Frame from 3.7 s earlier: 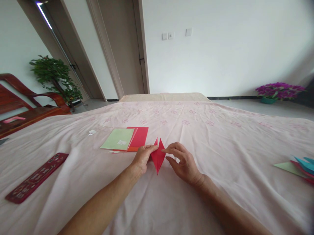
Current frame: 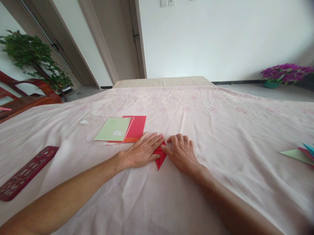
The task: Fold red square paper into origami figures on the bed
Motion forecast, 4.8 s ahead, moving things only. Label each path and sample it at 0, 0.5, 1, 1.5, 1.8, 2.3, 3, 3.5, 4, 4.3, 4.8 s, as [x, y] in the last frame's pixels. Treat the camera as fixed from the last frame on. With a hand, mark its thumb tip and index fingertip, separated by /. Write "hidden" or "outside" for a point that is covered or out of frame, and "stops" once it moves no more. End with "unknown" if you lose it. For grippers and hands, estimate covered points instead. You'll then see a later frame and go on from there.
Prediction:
red origami figure: [160, 155] [160, 154] [158, 149] [171, 143] [168, 146] [164, 144] [164, 141] [164, 140] [164, 142] [164, 145] [165, 150]
left hand: [160, 157]/[166, 139] [160, 150]/[170, 141] [161, 145]/[158, 141] [168, 138]/[163, 138] [164, 144]/[164, 145] [161, 149]/[161, 149] [162, 144]/[157, 144] [162, 146]/[168, 142] [152, 154]/[161, 147] [153, 143]/[151, 138] [162, 152]/[162, 144]
right hand: [164, 145]/[169, 143] [168, 148]/[169, 145] [183, 148]/[174, 139] [172, 141]/[170, 141] [169, 145]/[169, 146] [169, 148]/[168, 150] [169, 143]/[173, 146] [167, 150]/[164, 151] [188, 146]/[175, 143] [176, 143]/[172, 140] [170, 151]/[167, 145]

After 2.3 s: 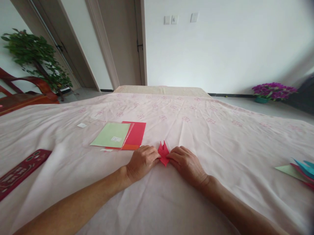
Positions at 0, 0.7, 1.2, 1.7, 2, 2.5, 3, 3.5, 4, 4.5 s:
red origami figure: [163, 153] [163, 151] [163, 149] [164, 151] [163, 155] [164, 160] stops
left hand: [160, 159]/[160, 159] [161, 153]/[156, 153] [161, 156]/[167, 151] [151, 164]/[161, 157] [152, 153]/[151, 147] [161, 162]/[161, 154] [163, 165]/[165, 153] [163, 166]/[167, 154] [162, 162]/[162, 155] [162, 155]/[160, 156]
right hand: [168, 159]/[167, 160] [168, 153]/[172, 156] [166, 161]/[163, 161] [187, 157]/[174, 154] [175, 153]/[172, 150] [169, 162]/[166, 155] [172, 146]/[169, 150] [163, 145]/[165, 148] [170, 142]/[166, 142] [168, 158]/[166, 159]

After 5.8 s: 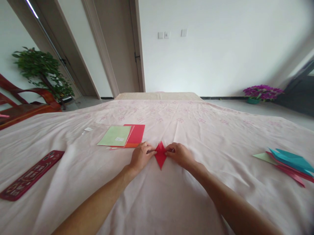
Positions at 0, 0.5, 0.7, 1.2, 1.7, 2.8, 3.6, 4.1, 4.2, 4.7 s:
red origami figure: [160, 155] [159, 140] [159, 140] [158, 140] [160, 143] [160, 146] stops
left hand: [157, 152]/[157, 150] [155, 144]/[156, 141] [155, 138]/[156, 137] [158, 135]/[159, 133] [163, 137]/[162, 138] [164, 137]/[164, 140] [164, 136]/[164, 138] [164, 139]/[163, 140] stops
right hand: [167, 153]/[165, 152] [168, 136]/[163, 133] [170, 138]/[167, 137] [165, 137]/[163, 136] [165, 137]/[163, 137] [167, 138]/[163, 138] [168, 139]/[163, 138] [165, 136]/[164, 139] stops

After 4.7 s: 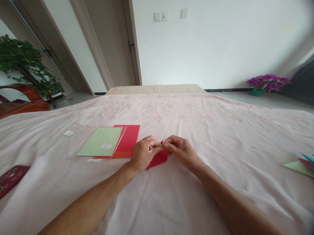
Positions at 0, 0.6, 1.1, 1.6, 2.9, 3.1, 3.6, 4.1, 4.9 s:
red origami figure: [159, 157] [160, 155] [160, 153] [160, 151] [161, 151] [161, 149] [159, 150] [161, 143] [161, 138]
left hand: [164, 146]/[162, 149] [160, 152]/[156, 149] [159, 146]/[158, 146] [158, 150]/[157, 147] [158, 150]/[156, 147] [158, 150]/[157, 147] [155, 151]/[155, 144] [155, 150]/[157, 147] [162, 145]/[163, 145]
right hand: [164, 144]/[165, 147] [172, 145]/[170, 145] [166, 151]/[167, 153] [164, 163]/[159, 166] [162, 185]/[152, 181] [166, 177]/[155, 171] [165, 166]/[162, 166] [165, 152]/[162, 154] [165, 148]/[162, 146]

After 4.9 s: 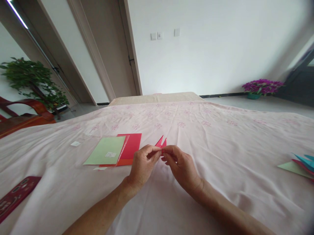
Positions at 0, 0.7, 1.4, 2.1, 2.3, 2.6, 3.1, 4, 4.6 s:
red origami figure: [161, 144] [159, 144] [161, 146] [159, 153] [155, 163] [154, 165] [151, 164] [151, 164] [154, 160]
left hand: [162, 151]/[162, 151] [160, 151]/[160, 156] [165, 155]/[164, 156] [160, 165]/[161, 168] [146, 180]/[153, 184] [150, 165]/[148, 155] [150, 169]/[149, 159] [152, 170]/[144, 149] [148, 166]/[139, 143]
right hand: [165, 153]/[162, 152] [165, 152]/[162, 153] [168, 151]/[167, 155] [173, 152]/[169, 159] [180, 152]/[178, 157] [170, 162]/[165, 151] [157, 177]/[152, 155] [157, 181]/[152, 157] [160, 154]/[157, 155]

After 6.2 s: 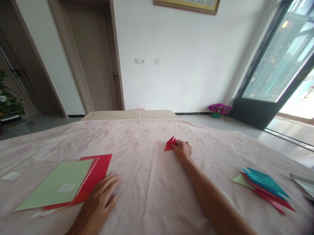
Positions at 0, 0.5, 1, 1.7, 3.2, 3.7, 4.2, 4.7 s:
left hand: [116, 192]/[121, 181] [116, 193]/[122, 181] [116, 193]/[121, 182] outside/[132, 220] [63, 221]/[74, 215] [45, 207]/[51, 196] [74, 196]/[78, 195] [72, 186]/[73, 188]

